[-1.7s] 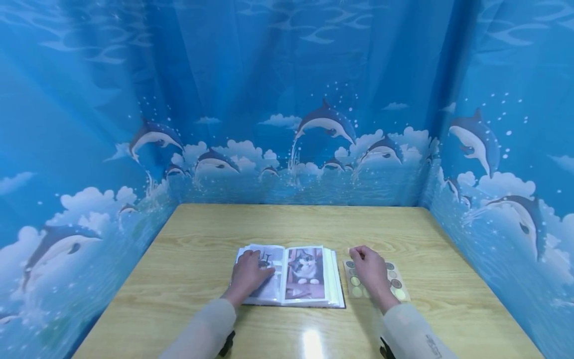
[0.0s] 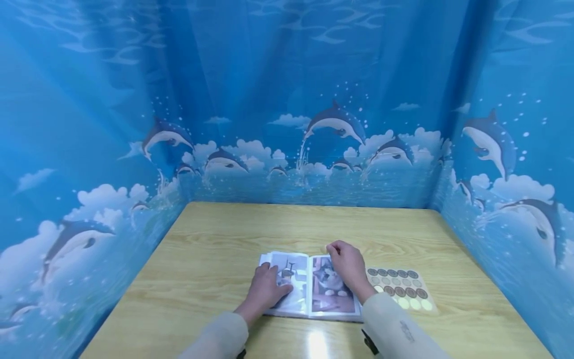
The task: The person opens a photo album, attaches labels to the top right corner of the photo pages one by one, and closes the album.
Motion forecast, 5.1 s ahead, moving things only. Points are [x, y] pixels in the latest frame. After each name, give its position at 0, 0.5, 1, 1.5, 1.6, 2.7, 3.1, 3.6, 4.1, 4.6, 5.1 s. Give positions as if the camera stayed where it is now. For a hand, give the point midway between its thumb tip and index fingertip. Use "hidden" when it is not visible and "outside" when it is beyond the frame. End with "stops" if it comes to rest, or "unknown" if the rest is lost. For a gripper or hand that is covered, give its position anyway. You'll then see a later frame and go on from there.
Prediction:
round brown label: [324, 248] [311, 251] [306, 253] [304, 255] [303, 255] [298, 261] [298, 262] [298, 262] hidden hidden hidden
left hand: [283, 279] [281, 282] [280, 283] [280, 283] [280, 283] [281, 283] [280, 283] [279, 282] [279, 289] stops
right hand: [328, 248] [314, 250] [309, 253] [306, 253] [306, 253] [298, 264] [297, 265] [296, 269] [294, 270] stops

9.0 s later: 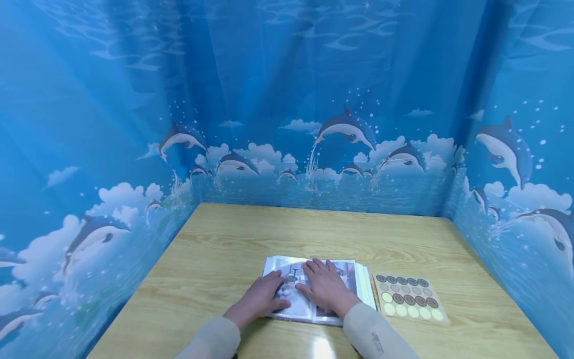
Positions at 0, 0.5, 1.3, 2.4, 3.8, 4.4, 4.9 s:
left hand: [287, 292] [287, 292] [287, 293] [298, 270] [374, 287] [377, 299] [381, 299]
right hand: [299, 275] [298, 275] [302, 276] [355, 264] [442, 286] [439, 292] [436, 297]

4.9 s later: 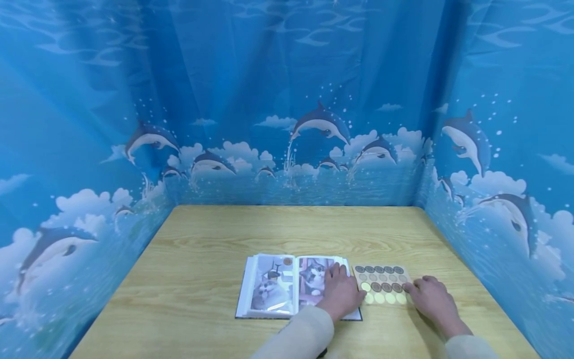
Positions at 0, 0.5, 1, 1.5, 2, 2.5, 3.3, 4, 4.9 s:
sheet of round labels: [384, 285] [385, 283] [380, 269] [372, 258] [366, 253] [368, 251] [366, 252] [356, 252] [346, 252]
left hand: [360, 289] [360, 286] [357, 278] [346, 252] [341, 250] [346, 257] [349, 263] stops
right hand: [411, 283] [410, 279] [408, 265] [399, 260] [398, 258] [399, 258] [395, 257] [358, 260] [354, 261]

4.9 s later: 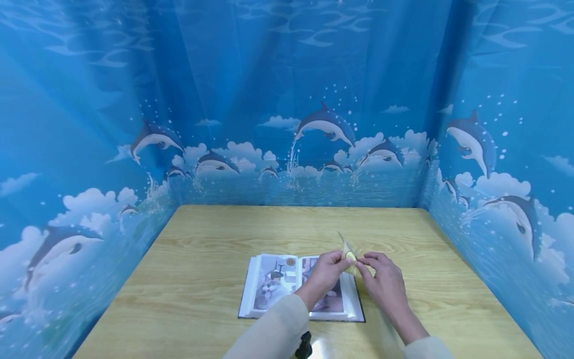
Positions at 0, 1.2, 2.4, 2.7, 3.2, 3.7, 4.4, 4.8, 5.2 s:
sheet of round labels: [350, 253] [360, 261] [373, 264] [377, 276] [384, 283] [392, 283] stops
round brown label: hidden hidden [379, 262] [385, 264] [381, 265] [374, 265] [364, 264] [353, 263] [343, 261]
left hand: [353, 263] [352, 264] [355, 271] [361, 277] [361, 275] [345, 272] [321, 287] [321, 291] [322, 293]
right hand: [358, 262] [367, 262] [384, 261] [389, 260] [386, 262] [379, 263] [369, 262] [358, 261] [345, 261]

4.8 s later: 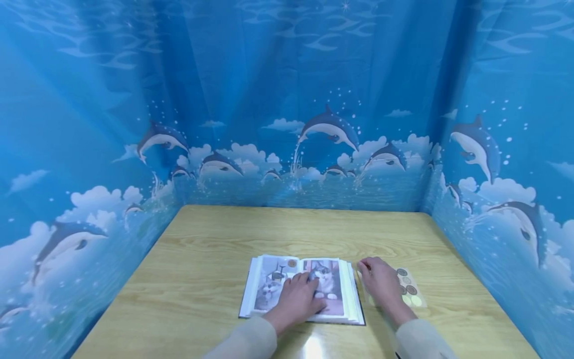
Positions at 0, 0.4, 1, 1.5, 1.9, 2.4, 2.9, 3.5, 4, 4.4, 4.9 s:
round brown label: [354, 266] [344, 264] [338, 262] [335, 262] [334, 262] [332, 266] hidden hidden hidden hidden hidden
right hand: [359, 264] [347, 263] [341, 261] [338, 259] [335, 261] [330, 266] [330, 269] stops

